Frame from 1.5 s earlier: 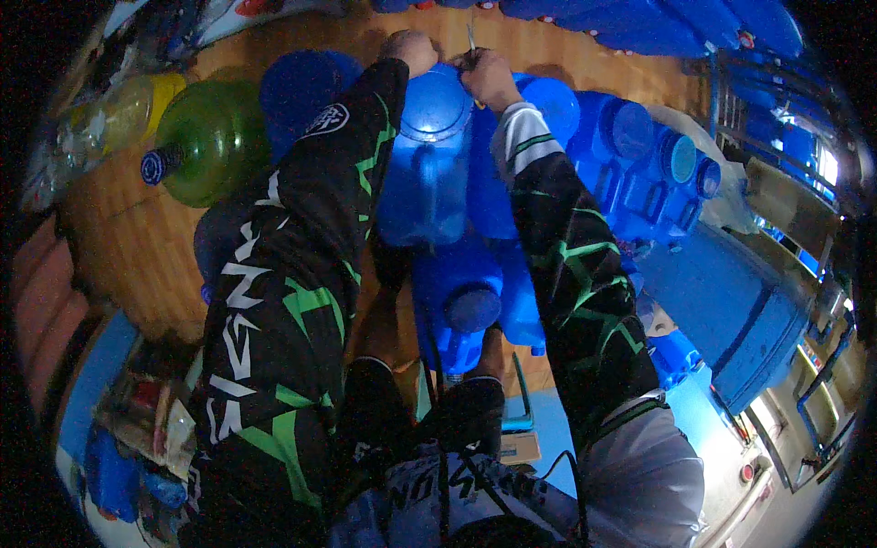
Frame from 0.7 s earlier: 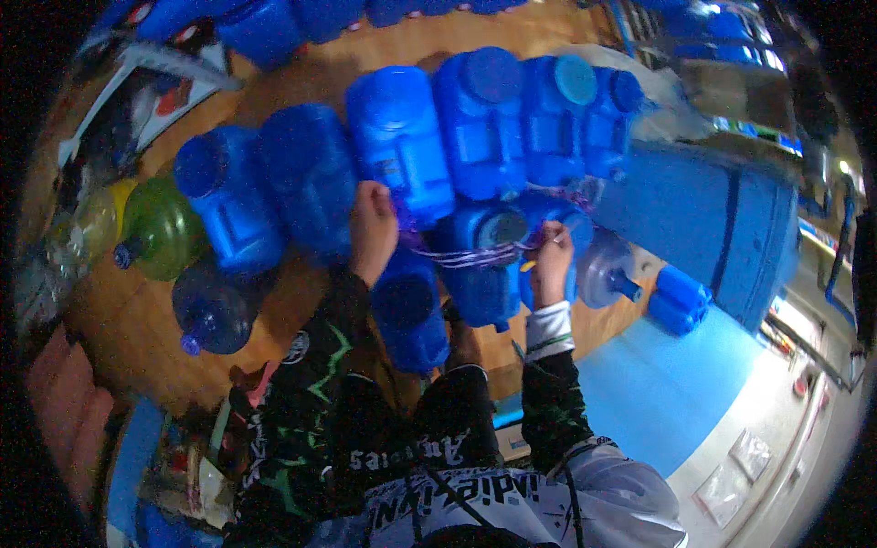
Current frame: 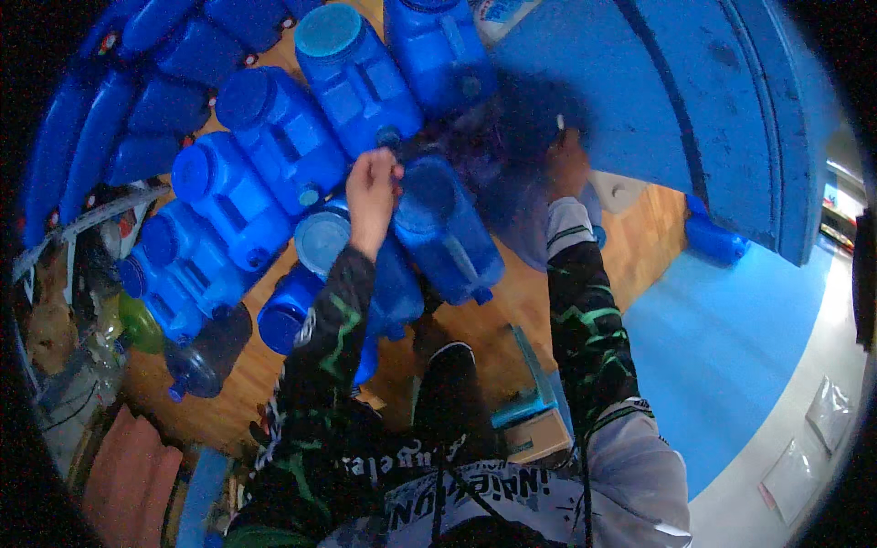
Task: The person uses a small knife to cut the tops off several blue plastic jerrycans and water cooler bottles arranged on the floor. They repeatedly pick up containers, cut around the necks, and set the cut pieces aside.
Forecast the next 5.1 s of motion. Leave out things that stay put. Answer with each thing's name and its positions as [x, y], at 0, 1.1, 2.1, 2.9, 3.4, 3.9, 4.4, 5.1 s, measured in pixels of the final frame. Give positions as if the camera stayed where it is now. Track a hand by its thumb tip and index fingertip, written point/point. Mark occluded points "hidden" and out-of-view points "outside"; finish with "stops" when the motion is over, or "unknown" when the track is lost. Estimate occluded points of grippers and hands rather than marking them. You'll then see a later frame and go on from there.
yellow-handled scissors: [560, 132] [233, 204] [141, 268] [146, 233] [133, 241] [135, 243] [154, 240] [305, 311]
large purple plastic seal: [137, 278] [137, 278] [137, 278] [137, 278] [141, 279] [148, 276] [148, 304] [277, 290]
left hand: [385, 155]/[395, 162] [180, 320]/[181, 313] [154, 278]/[134, 278] [134, 259]/[133, 256] [137, 250]/[142, 252] [146, 244]/[148, 248] [142, 305]/[142, 305] [279, 256]/[288, 258]
right hand: [558, 139]/[564, 137] [230, 189]/[226, 184] [140, 260]/[132, 256] [141, 240]/[144, 225] [136, 253]/[144, 243] [134, 255]/[144, 249] [150, 246]/[154, 245] [288, 330]/[298, 321]

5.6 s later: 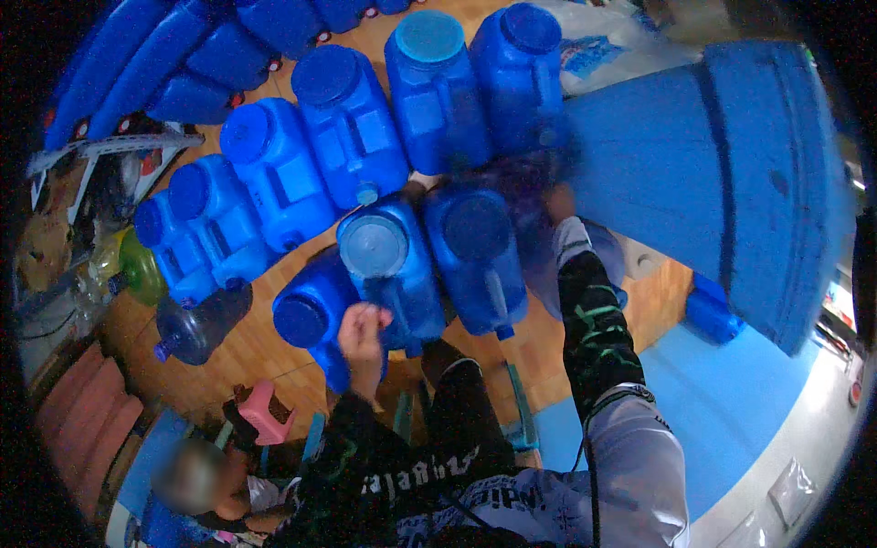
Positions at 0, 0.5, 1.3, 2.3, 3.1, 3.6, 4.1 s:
yellow-handled scissors: [494, 220] [551, 198] [338, 225] [191, 295] [192, 291] [187, 294] [183, 302]
left hand: [370, 312]/[375, 312] [307, 366]/[311, 364] [200, 300]/[207, 302] [210, 295]/[213, 294] [222, 288]/[223, 285] [209, 302]/[207, 300] [211, 305]/[208, 304]
right hand: [541, 190]/[549, 190] [543, 189]/[548, 173] [334, 217]/[338, 214] [192, 296]/[193, 295] [193, 295]/[193, 290] [192, 301]/[191, 295] [185, 307]/[184, 303]

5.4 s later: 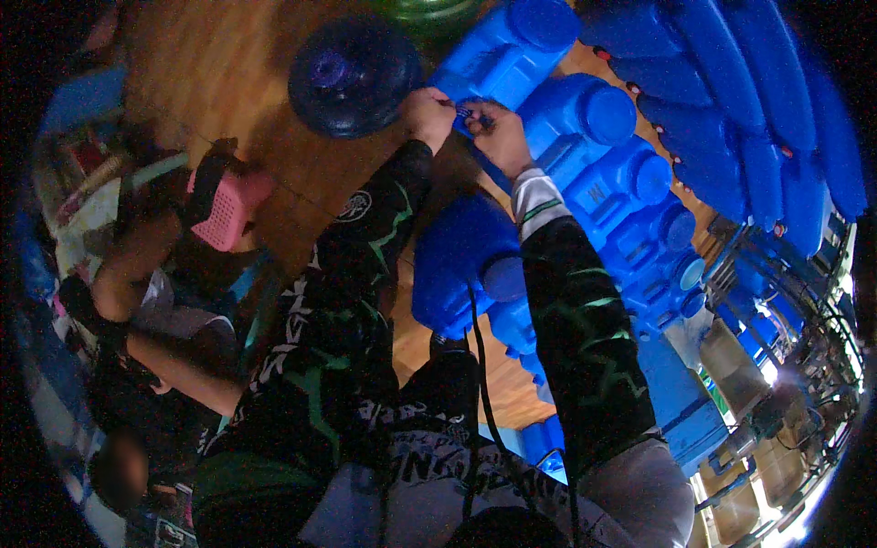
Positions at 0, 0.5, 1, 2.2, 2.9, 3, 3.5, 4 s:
yellow-handled scissors: [476, 116] [464, 189] hidden [579, 383] [552, 417] [546, 420] [581, 404] [583, 347]
small purple plastic seal: [458, 115] [446, 113] [436, 113] [601, 374] [606, 323] [606, 323] hidden hidden
left hand: [452, 105]/[446, 103] [439, 95]/[438, 95] [428, 104]/[424, 101] [612, 370]/[612, 365] [610, 318]/[608, 314] [613, 317]/[611, 313] [634, 353]/[627, 347] [584, 349]/[578, 347]
right hand: [473, 124]/[467, 113] [478, 143]/[464, 144] [441, 107]/[447, 121] [602, 380]/[600, 374] [559, 408]/[559, 401] [552, 412]/[552, 404] [584, 403]/[588, 394] [591, 346]/[587, 342]

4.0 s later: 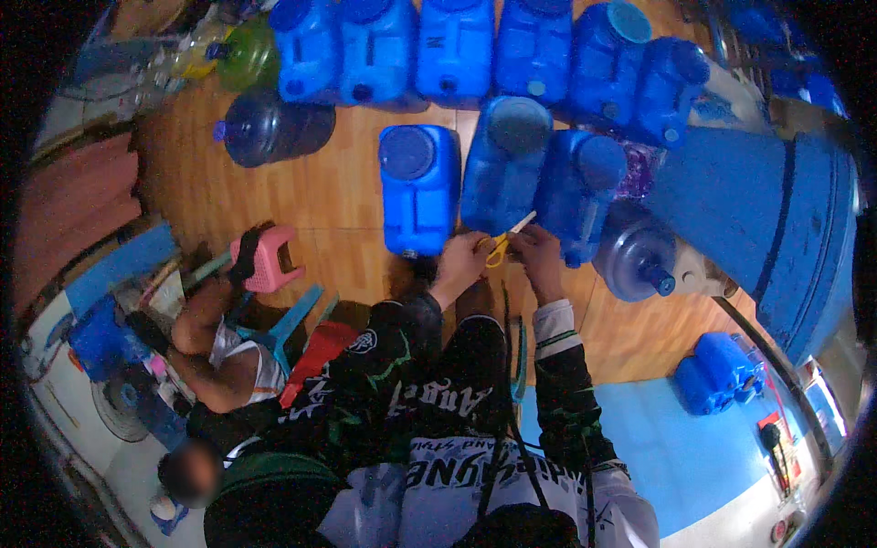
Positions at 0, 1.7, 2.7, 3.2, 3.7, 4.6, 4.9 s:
yellow-handled scissors: [506, 242] [433, 243] hidden hidden hidden hidden hidden
left hand: [493, 242]/[492, 245] [406, 231]/[404, 227] [403, 233]/[398, 230] [429, 235]/[426, 234] [410, 256]/[410, 246] [393, 247]/[397, 238] [393, 239]/[394, 235]
right hand: [515, 234]/[516, 232] [428, 240]/[432, 238] [415, 233]/[423, 235] [420, 245]/[428, 237] [417, 247]/[423, 238] [411, 236]/[415, 234] [405, 242]/[410, 241]

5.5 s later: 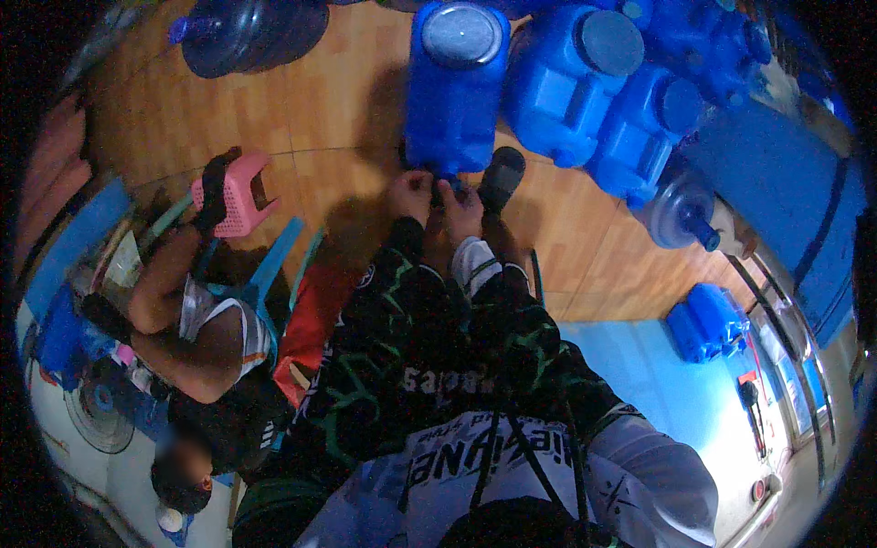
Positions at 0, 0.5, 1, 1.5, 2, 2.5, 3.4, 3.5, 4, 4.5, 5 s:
yellow-handled scissors: hidden [533, 228] [559, 269] [593, 311] [597, 251] [488, 221] [551, 259] [555, 258] [633, 208] [643, 191] [620, 186]
small purple plastic seal: [438, 182] [482, 162] [689, 124] [683, 125] hidden hidden hidden hidden hidden hidden hidden
blue jerrycan with dark blue lid: [454, 88] [454, 88] [454, 88] [454, 88] [454, 88] [454, 88] [486, 120] [484, 119] [475, 119] [495, 100] [480, 73]
blue jerrycan with blue lid: [647, 132] [647, 132] [647, 132] [647, 132] [647, 132] [647, 132] [647, 132] [647, 132] [650, 162] [641, 153] [659, 148]
left hand: [429, 177]/[424, 178] [477, 168]/[471, 166] [687, 120]/[686, 118] [683, 118]/[681, 117] [607, 221]/[601, 218] [458, 194]/[460, 194] [471, 177]/[482, 177] [464, 177]/[480, 178] [452, 175]/[452, 182] [494, 139]/[475, 123] [459, 117]/[447, 113]
right hand: [443, 184]/[455, 178] [518, 202]/[530, 201] [553, 273]/[558, 263] [597, 301]/[597, 292] [599, 229]/[590, 224] [484, 225]/[487, 208] [543, 233]/[538, 234] [547, 232]/[543, 232] [627, 199]/[634, 202] [636, 181]/[645, 174] [629, 161]/[632, 151]

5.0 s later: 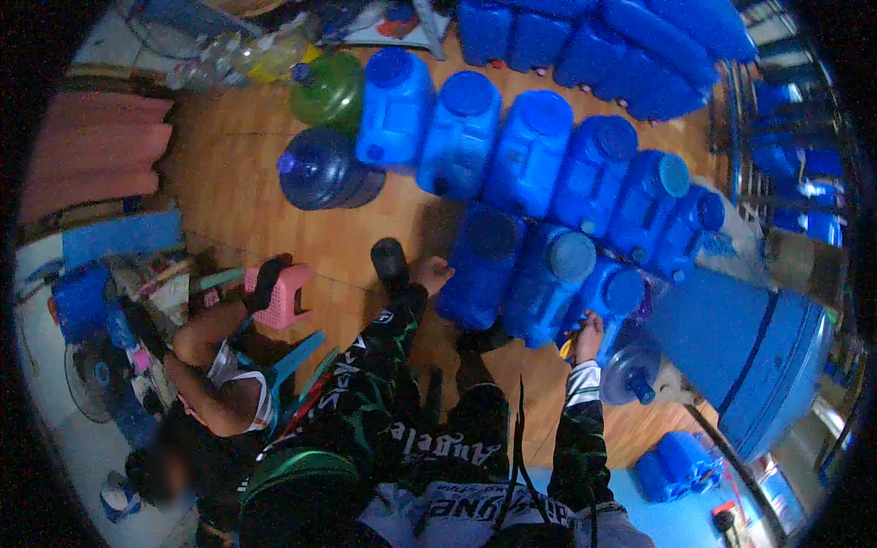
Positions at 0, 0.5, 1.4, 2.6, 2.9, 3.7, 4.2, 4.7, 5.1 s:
yellow-handled scissors: [573, 338] [370, 212] [308, 155] [301, 165] [305, 166] [539, 273] [650, 336] [610, 287] [554, 230]
purple bottle neck seal: [289, 163] [289, 163] [279, 154] [284, 169] [282, 167] [416, 231] [646, 311] hidden hidden
left hand: [454, 274]/[447, 269] [321, 190]/[322, 188] [295, 168]/[297, 167] [300, 171]/[300, 169] [296, 178]/[295, 169] [394, 230]/[394, 231] [625, 276]/[624, 277] [570, 281]/[568, 284] [441, 183]/[441, 175]
right hand: [582, 318]/[587, 309] [370, 204]/[371, 195] [296, 169]/[305, 158] [297, 166]/[298, 163] [305, 162]/[307, 160] [459, 232]/[462, 237] [653, 323]/[647, 332] [625, 309]/[627, 317] [569, 225]/[571, 219]

